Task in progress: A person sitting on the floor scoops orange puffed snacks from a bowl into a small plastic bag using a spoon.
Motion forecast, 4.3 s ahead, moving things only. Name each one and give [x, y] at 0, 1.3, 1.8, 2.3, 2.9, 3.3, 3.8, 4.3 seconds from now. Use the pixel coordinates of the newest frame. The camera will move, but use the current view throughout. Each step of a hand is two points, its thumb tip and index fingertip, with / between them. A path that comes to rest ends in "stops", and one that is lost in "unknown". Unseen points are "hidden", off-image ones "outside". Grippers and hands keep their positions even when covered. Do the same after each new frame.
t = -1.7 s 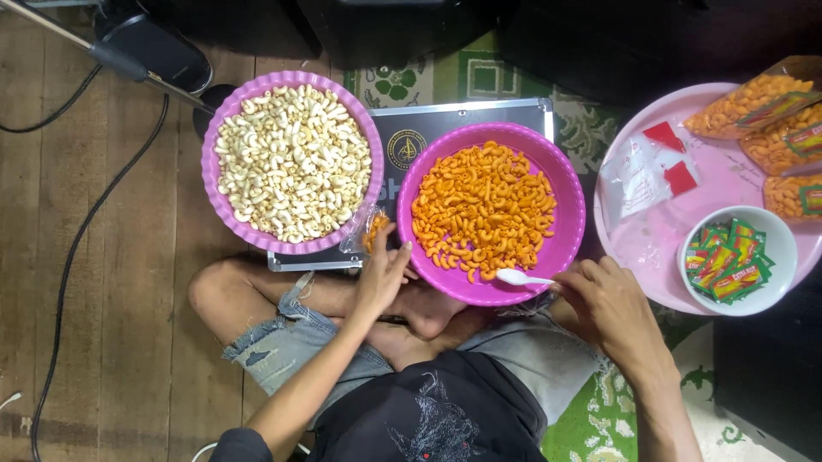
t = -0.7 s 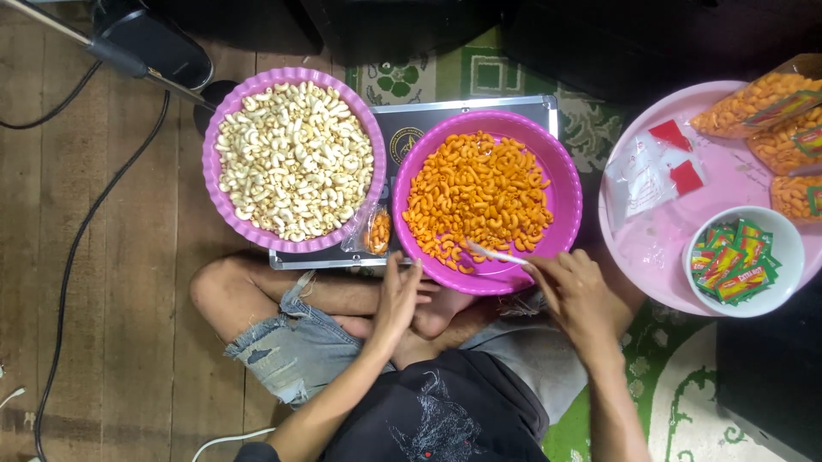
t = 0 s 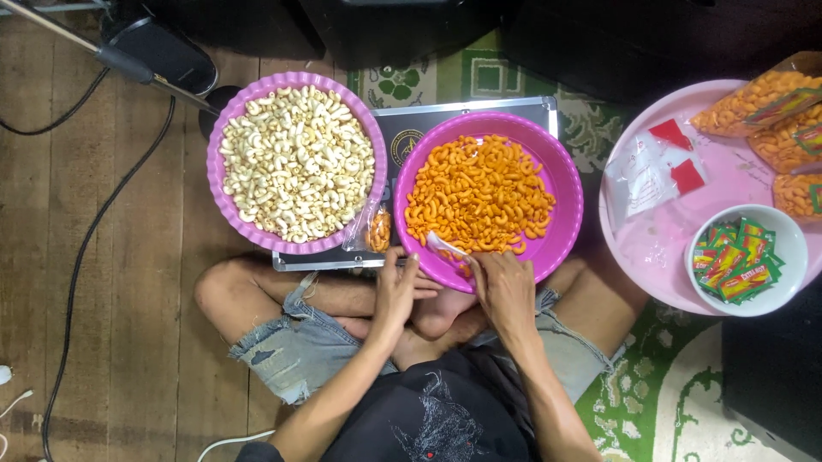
white plastic spoon: [446, 246] [450, 237] [502, 268] [450, 244] [489, 256] [455, 270] [480, 228] [502, 282]
left hand: [410, 257]/[414, 251] [409, 258]/[412, 252] [400, 252]/[394, 244] [407, 245]/[409, 237] [417, 273]/[419, 270] [401, 247]/[404, 238] [425, 280]/[429, 273] [402, 245]/[393, 224]
right hand: [468, 261]/[470, 265] [474, 256]/[474, 255] [539, 283]/[536, 275] [476, 257]/[476, 255] [521, 272]/[522, 268] [477, 281]/[478, 276] [507, 251]/[509, 255] [543, 301]/[538, 280]

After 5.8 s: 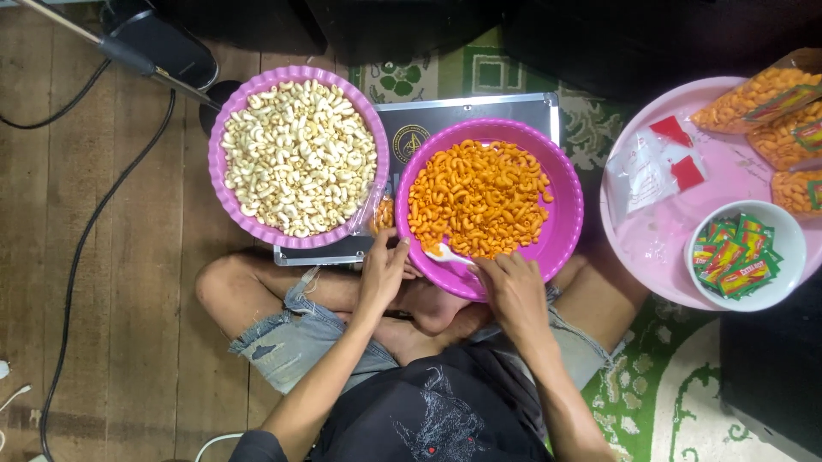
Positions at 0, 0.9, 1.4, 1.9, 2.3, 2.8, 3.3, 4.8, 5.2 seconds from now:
white plastic spoon: [450, 257] [478, 274] [449, 239] [485, 230] [477, 277] [441, 227] [500, 235] [479, 247] [492, 282]
left hand: [404, 242]/[405, 233] [413, 248]/[404, 233] [413, 247]/[414, 239] [439, 279]/[438, 275] [410, 241]/[401, 226] [422, 261]/[427, 268] [429, 266]/[428, 265] [419, 258]/[410, 250] [405, 237]/[406, 229]
right hand: [473, 269]/[474, 264] [515, 291]/[511, 284] [466, 253]/[468, 254] [515, 256]/[517, 258] [513, 294]/[508, 286] [466, 247]/[466, 250] [533, 261]/[536, 260] [513, 268]/[513, 262] [527, 294]/[525, 294]

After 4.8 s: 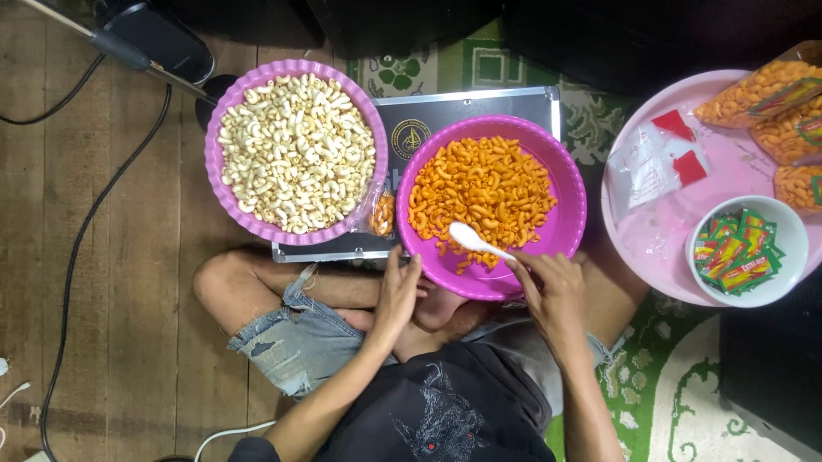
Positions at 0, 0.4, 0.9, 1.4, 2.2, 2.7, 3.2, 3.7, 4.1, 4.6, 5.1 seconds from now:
white plastic spoon: [477, 243] [490, 278] [460, 255] [474, 234] [451, 238] [477, 240] [475, 272] [457, 220] [502, 246] [471, 269] [452, 227]
left hand: [415, 255]/[406, 245] [402, 233]/[402, 225] [435, 280]/[433, 270] [413, 254]/[409, 245] [409, 251]/[414, 246] [417, 254]/[413, 245] [404, 230]/[410, 229] [427, 265]/[436, 265] [409, 246]/[408, 241] [399, 225]/[403, 223] [422, 261]/[424, 260]
right hand: [511, 264]/[510, 257] [524, 290]/[523, 289] [478, 264]/[478, 264] [510, 256]/[509, 253] [476, 256]/[482, 263] [508, 256]/[509, 254] [518, 282]/[514, 279] [481, 240]/[481, 250] [540, 267]/[539, 264] [509, 282]/[510, 283] [481, 251]/[483, 258]

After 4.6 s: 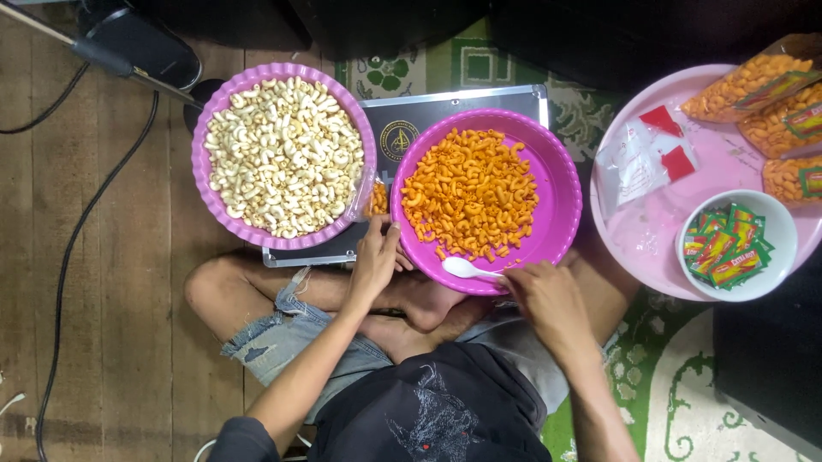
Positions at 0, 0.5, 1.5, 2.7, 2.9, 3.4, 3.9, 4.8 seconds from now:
white plastic spoon: [469, 269] [448, 228] [456, 227] [455, 207] [500, 240] [472, 246] [475, 225] [454, 222]
magenta bowl of orange puffed snacks: [487, 201] [485, 201] [491, 198] [496, 189] [498, 192] [500, 189] [490, 203] [492, 205]
left hand: [395, 227]/[399, 224] [419, 262]/[421, 262] [433, 265]/[431, 253] [440, 256]/[440, 253] [410, 237]/[413, 237] [407, 220]/[408, 209] [425, 273]/[424, 263] [422, 271]/[427, 264]
right hand: [506, 282]/[508, 283] [478, 252]/[481, 259] [487, 246]/[493, 252] [491, 226]/[493, 228] [535, 248]/[534, 246] [503, 255]/[506, 254] [512, 247]/[514, 250] [486, 243]/[484, 247]

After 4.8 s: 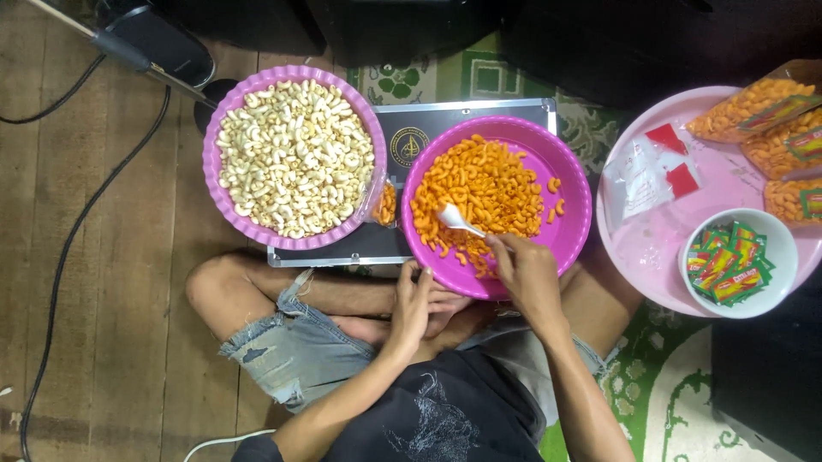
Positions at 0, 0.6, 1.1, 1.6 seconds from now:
white plastic spoon: [460, 222] [549, 265] [471, 255] [494, 241]
left hand: [426, 269]/[431, 264] [416, 244]/[405, 223] [413, 239]/[417, 235] [427, 264]/[415, 250]
right hand: [490, 243]/[488, 248] [590, 275]/[589, 261] [484, 261]/[487, 265] [532, 260]/[529, 265]

